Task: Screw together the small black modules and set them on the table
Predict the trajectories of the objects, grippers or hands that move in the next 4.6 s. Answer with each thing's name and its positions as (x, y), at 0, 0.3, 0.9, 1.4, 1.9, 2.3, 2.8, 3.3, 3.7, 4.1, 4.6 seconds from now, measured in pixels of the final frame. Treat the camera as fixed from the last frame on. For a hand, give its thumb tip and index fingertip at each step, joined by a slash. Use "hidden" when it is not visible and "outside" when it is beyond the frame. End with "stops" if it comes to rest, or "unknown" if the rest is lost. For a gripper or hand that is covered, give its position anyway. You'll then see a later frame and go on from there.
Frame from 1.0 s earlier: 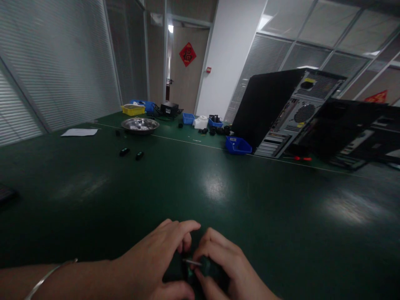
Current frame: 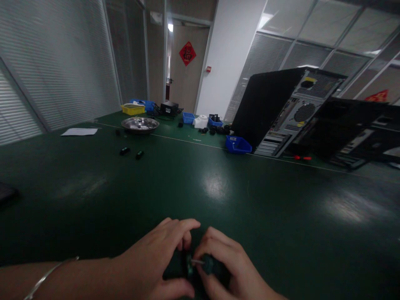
green-handled screwdriver: (207, 264) (209, 258) (207, 259) (207, 262) (208, 262) (207, 262) (219, 226) (216, 229) (216, 230) (213, 229) (212, 235)
small black module with green circuit board: (189, 266) (184, 242) (148, 165) (154, 159) stops
small black module with green circuit board: (124, 151) (124, 151) (124, 151) (124, 151) (129, 152) (132, 153) (194, 235) (193, 227) (191, 225) (188, 227) (186, 226)
left hand: (185, 292)/(200, 232) (177, 257)/(194, 215) (153, 170)/(151, 164) (153, 173)/(155, 168) (127, 156)/(128, 149) (137, 156)/(131, 159) (176, 240)/(191, 229) (175, 235)/(183, 227) (175, 231)/(184, 229) (171, 232)/(189, 230) (172, 234)/(185, 231)
right hand: (203, 275)/(197, 281) (204, 265)/(193, 266) (204, 267)/(192, 266) (202, 271)/(192, 268) (203, 271)/(191, 269) (203, 272)/(192, 270) (216, 237)/(209, 221) (217, 236)/(206, 226) (211, 234)/(206, 230) (212, 236)/(204, 228) (213, 244)/(206, 240)

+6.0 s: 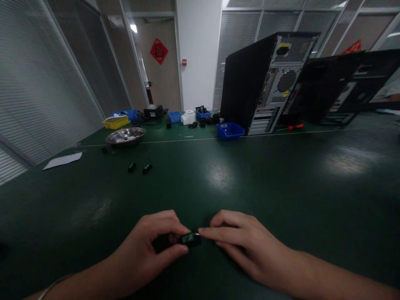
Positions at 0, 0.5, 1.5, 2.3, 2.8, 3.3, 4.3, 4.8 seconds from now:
green-handled screwdriver: (220, 239) (217, 238) (220, 232) (220, 230) (220, 231) (222, 233) (223, 238) (220, 235)
small black module with green circuit board: (190, 239) (186, 233) hidden (197, 252) (198, 251) (199, 249) (199, 248) (192, 237)
left hand: (186, 248)/(195, 245) (179, 242)/(187, 237) (163, 247)/(197, 248) (184, 247)/(198, 257) (182, 247)/(193, 259) (179, 249)/(200, 256) (183, 247)/(195, 256) (182, 241)/(194, 238)
right hand: (220, 243)/(194, 235) (219, 242)/(194, 230) (218, 238)/(199, 224) (219, 239)/(200, 227) (219, 240)/(200, 229) (220, 240)/(200, 229) (220, 248)/(201, 234) (220, 242)/(203, 238)

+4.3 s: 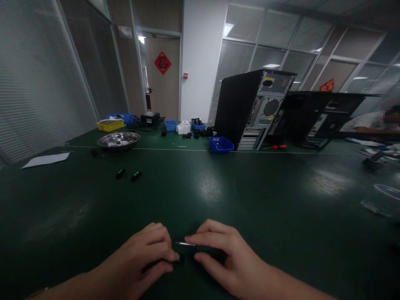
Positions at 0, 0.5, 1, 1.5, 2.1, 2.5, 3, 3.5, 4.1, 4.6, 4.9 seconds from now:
green-handled screwdriver: (202, 248) (200, 246) (198, 251) (197, 248) (197, 247) (196, 248) (193, 252) (193, 260) (192, 258) (197, 249) (196, 248)
small black module with green circuit board: (179, 259) (173, 248) (172, 252) (172, 247) (172, 246) (172, 248) (169, 252) (169, 258) (170, 254) (169, 250) (171, 249)
left hand: (163, 258)/(174, 267) (163, 251)/(176, 249) (162, 254)/(173, 251) (166, 256)/(175, 250) (168, 254)/(177, 252) (168, 252)/(175, 252) (168, 258)/(175, 253) (166, 265)/(175, 259) (166, 262)/(174, 253) (163, 264)/(167, 262) (160, 265)/(165, 263)
right hand: (198, 258)/(182, 244) (199, 253)/(183, 248) (195, 253)/(180, 250) (194, 254)/(179, 246) (194, 253)/(178, 245) (194, 254)/(178, 246) (194, 258)/(176, 248) (193, 265)/(172, 252) (194, 261)/(172, 246) (195, 254)/(175, 238) (195, 255)/(176, 239)

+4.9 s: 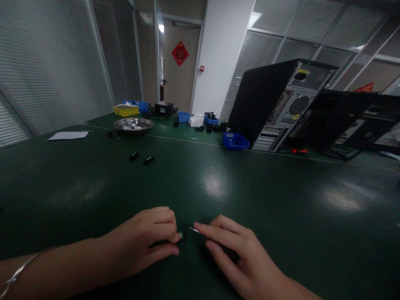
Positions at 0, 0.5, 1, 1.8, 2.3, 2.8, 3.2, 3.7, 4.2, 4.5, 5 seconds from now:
green-handled screwdriver: (210, 239) (209, 240) (211, 241) (214, 241) (210, 237) (209, 237) (211, 238) (208, 241) (205, 250) (207, 248) (207, 243)
small black module with green circuit board: (181, 236) (181, 237) (181, 236) (167, 251) (179, 244) (176, 237) (177, 235) (175, 241) (177, 244) (176, 247) (179, 244)
left hand: (169, 248)/(176, 248) (173, 248)/(174, 251) (171, 245)/(179, 250) (157, 241)/(188, 253) (169, 249)/(184, 244) (169, 245)/(170, 241) (168, 243)/(165, 248) (180, 271)/(181, 243) (178, 258)/(182, 244) (179, 260)/(180, 244) (177, 246)/(181, 248)
right hand: (209, 245)/(190, 226) (208, 248)/(190, 230) (208, 248)/(191, 233) (208, 247)/(192, 235) (208, 244)/(190, 226) (212, 246)/(195, 230) (211, 244)/(193, 229) (209, 248)/(189, 234) (208, 253)/(186, 241) (208, 251)/(188, 238) (208, 248)/(188, 237)

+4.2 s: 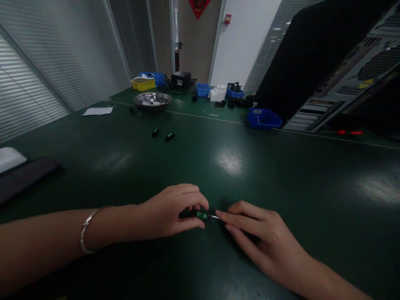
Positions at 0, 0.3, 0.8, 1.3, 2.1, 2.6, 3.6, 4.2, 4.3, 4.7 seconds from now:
green-handled screwdriver: (229, 224) (231, 223) (231, 220) (233, 222) (233, 221) (229, 220) (229, 220) (229, 220) (229, 220) (233, 215)
small black module with green circuit board: (201, 215) (201, 217) (203, 215) (205, 217) (208, 215) (204, 213) (208, 212) (209, 212) (209, 213) (205, 205)
left hand: (202, 226)/(206, 215) (204, 228)/(205, 216) (202, 217)/(205, 218) (203, 214)/(205, 217) (196, 217)/(200, 224) (196, 218)/(207, 215) (199, 213)/(203, 220) (201, 215)/(205, 219) (202, 216)/(206, 220) (197, 213)/(204, 214)
right hand: (231, 227)/(210, 215) (232, 226)/(212, 212) (231, 223)/(212, 211) (232, 224)/(213, 212) (234, 223)/(214, 213) (229, 222)/(214, 214) (231, 222)/(209, 210) (230, 221)/(210, 209) (230, 223)/(210, 211) (233, 218)/(214, 204)

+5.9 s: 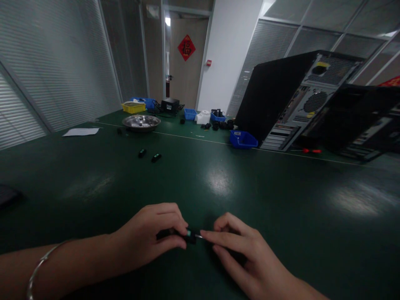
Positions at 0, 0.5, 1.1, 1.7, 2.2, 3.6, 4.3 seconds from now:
green-handled screwdriver: (216, 244) (214, 247) (213, 246) (214, 245) (219, 236) stops
small black module with green circuit board: (189, 236) (191, 242) (192, 240) (193, 238) (187, 251) (195, 248) (193, 252)
left hand: (184, 243)/(188, 241) (185, 244)/(185, 249) (189, 246)/(186, 249) (186, 248)/(186, 244) (188, 262)/(190, 256) (181, 271)/(206, 267) (175, 272)/(198, 267)
right hand: (218, 248)/(195, 237) (217, 250)/(194, 241) (214, 251)/(193, 240) (217, 248)/(195, 234) (219, 239)/(201, 225) (219, 243)/(203, 230) (219, 242)/(203, 231)

